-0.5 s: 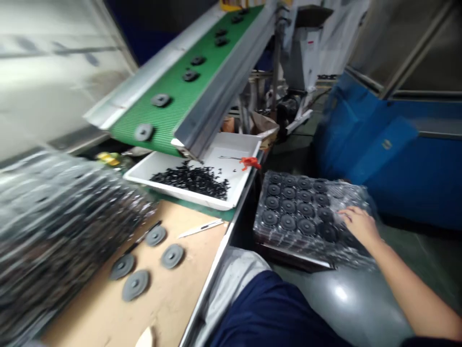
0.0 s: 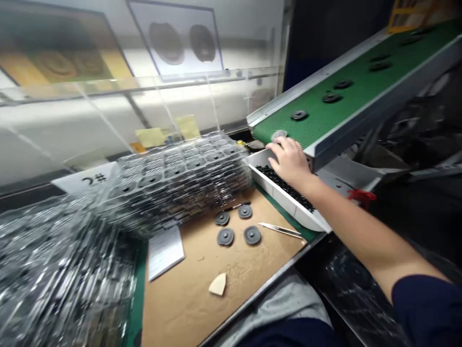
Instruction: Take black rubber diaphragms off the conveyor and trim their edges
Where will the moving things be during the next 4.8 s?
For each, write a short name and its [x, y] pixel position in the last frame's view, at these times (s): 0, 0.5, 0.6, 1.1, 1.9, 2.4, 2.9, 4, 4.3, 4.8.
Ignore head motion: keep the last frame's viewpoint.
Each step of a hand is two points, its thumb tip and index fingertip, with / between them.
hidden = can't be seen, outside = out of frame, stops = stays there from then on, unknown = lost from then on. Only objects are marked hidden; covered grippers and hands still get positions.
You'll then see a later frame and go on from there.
black rubber diaphragm: [279, 137] [263, 203] [254, 249] [209, 287] [188, 292] [188, 292] [189, 291] [185, 311] [191, 317] [210, 316]
cream wedge-shaped sponge: [218, 284] [218, 284] [218, 284] [207, 287] [188, 291] [187, 285] [183, 278] [174, 315] [170, 326] [199, 289]
right hand: [273, 160]/[270, 149] [250, 205]/[243, 189] [243, 249]/[231, 229] [215, 295]/[207, 263] [194, 282]/[188, 283] [194, 283]/[187, 284] [186, 281]/[179, 285] [177, 314]/[165, 320] [182, 322]/[166, 322] [209, 304]/[194, 302]

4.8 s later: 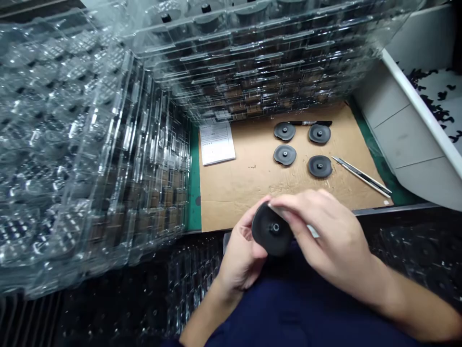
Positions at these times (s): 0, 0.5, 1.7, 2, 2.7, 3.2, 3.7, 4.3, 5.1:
black rubber diaphragm: [273, 228] [280, 234] [273, 232] [271, 231] [265, 215] [258, 220] [262, 237] [263, 227] [260, 234]
cream wedge-shaped sponge: [278, 208] hidden [269, 242] [264, 205] [270, 193] [269, 232] [250, 214] [295, 192] [246, 212]
left hand: [261, 250]/[263, 202] [269, 244]/[277, 209] unknown
right hand: [287, 228]/[268, 217] [285, 220]/[264, 217] [280, 248]/[255, 244] [279, 215]/[260, 211] [283, 210]/[268, 192] [279, 241]/[261, 232] [271, 225]/[251, 223] [294, 201]/[283, 190] [269, 215]/[245, 213]

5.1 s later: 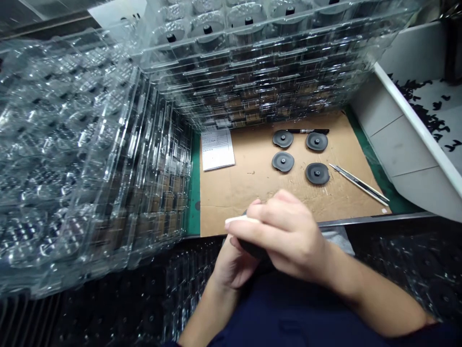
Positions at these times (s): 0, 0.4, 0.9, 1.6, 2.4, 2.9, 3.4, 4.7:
black rubber diaphragm: [256, 240] [243, 228] [244, 225] [247, 222] [253, 226] [254, 229] [248, 228] [277, 234]
cream wedge-shaped sponge: [235, 222] [277, 211] [233, 221] [279, 197] [259, 209] [276, 207] [264, 191] [264, 191]
left hand: [244, 232]/[259, 210] [222, 237]/[242, 205] unknown
right hand: [263, 223]/[240, 220] [277, 210]/[267, 207] [251, 215]/[232, 215] [271, 208]/[262, 190] [280, 213]/[258, 211] [274, 209]/[265, 203] [276, 212]/[266, 199] [292, 235]/[282, 231]

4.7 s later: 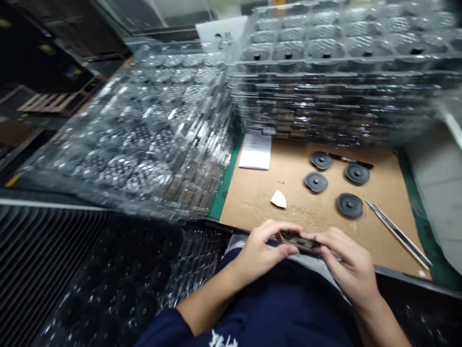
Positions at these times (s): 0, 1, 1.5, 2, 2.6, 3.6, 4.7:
black rubber diaphragm: [300, 241] outside hidden hidden hidden hidden hidden
black rubber diaphragm: hidden hidden hidden hidden outside [301, 245] [258, 189]
cream wedge-shaped sponge: [279, 199] [279, 199] [279, 199] [279, 199] [279, 199] [279, 199] [266, 199]
left hand: [303, 253]/[300, 232] outside unknown
right hand: [314, 248]/[306, 240] [271, 251]/[271, 245] [267, 204]/[262, 201] [323, 194]/[313, 180] unknown

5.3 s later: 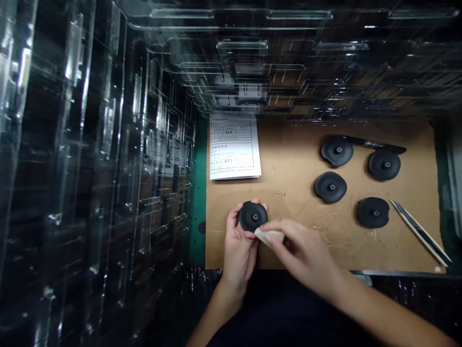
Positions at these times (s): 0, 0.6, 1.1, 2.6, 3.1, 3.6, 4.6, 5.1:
black rubber diaphragm: [253, 217] [252, 217] [251, 217] hidden [315, 330] [292, 315] outside outside
cream wedge-shaped sponge: [269, 236] [258, 227] [252, 212] hidden hidden outside [318, 326] [345, 262]
left hand: [253, 230]/[241, 206] [251, 228]/[241, 204] [249, 227]/[240, 204] outside/[334, 342] outside/[310, 287] outside/[293, 275] outside/[334, 326] outside/[319, 304]
right hand: [270, 225]/[261, 221] [267, 222]/[253, 217] [254, 215]/[243, 213] outside [313, 262]/[299, 249] outside outside/[342, 346] [353, 281]/[338, 259]

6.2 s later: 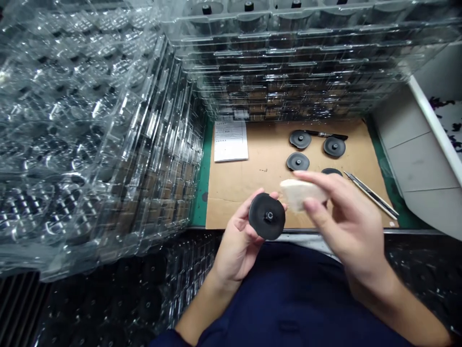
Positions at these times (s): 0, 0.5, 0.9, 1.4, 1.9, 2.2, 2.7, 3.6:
black rubber diaphragm: [267, 216] [272, 221] [274, 228] [273, 231] [264, 226] [261, 222] [269, 226] [275, 236]
cream wedge-shaped sponge: [300, 194] [267, 232] [269, 207] [301, 207] [288, 194] [282, 192] [255, 207] [278, 213]
left hand: [259, 228]/[262, 193] [272, 229]/[268, 195] [266, 224]/[273, 202] [253, 231]/[275, 204] [261, 232]/[259, 199] [259, 233]/[256, 198] [259, 229]/[260, 198] [259, 224]/[278, 217]
right hand: [298, 207]/[289, 185] [286, 238]/[268, 228] [293, 209]/[271, 208] [306, 206]/[298, 197] [291, 207]/[277, 197] [283, 200]/[274, 191] [285, 211]/[269, 200] [284, 217]/[266, 213]

